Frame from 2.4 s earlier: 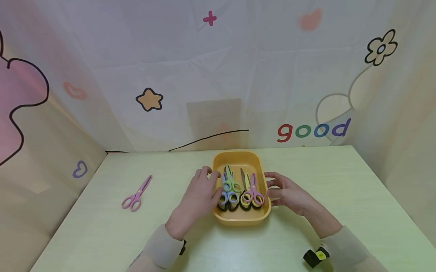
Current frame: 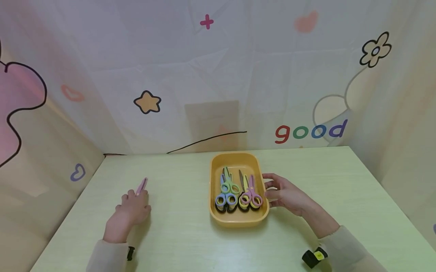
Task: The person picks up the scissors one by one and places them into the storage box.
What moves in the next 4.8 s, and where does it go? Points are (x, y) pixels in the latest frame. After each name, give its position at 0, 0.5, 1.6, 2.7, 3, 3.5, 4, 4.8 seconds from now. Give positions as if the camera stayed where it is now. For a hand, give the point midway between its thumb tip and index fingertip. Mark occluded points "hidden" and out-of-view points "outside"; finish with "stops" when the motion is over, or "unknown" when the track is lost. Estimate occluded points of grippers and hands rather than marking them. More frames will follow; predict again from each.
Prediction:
pink scissors: (138, 194) (140, 194) (161, 190) (165, 189) (168, 185) (175, 177) (188, 171) (214, 167)
left hand: (155, 194) (154, 197) (175, 196) (178, 193) (182, 190) (187, 185) (198, 181) (223, 179)

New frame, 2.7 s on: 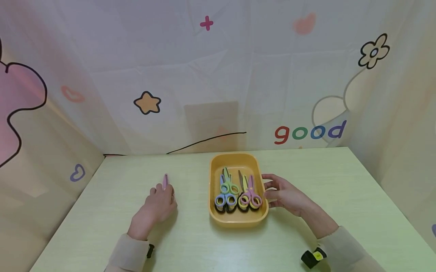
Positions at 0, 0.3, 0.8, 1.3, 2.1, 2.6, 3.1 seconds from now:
pink scissors: (164, 189) (167, 186) (175, 178) (187, 171) (213, 167) (226, 171) (227, 179)
left hand: (178, 194) (181, 190) (186, 186) (198, 181) (222, 179) (235, 182) (236, 185)

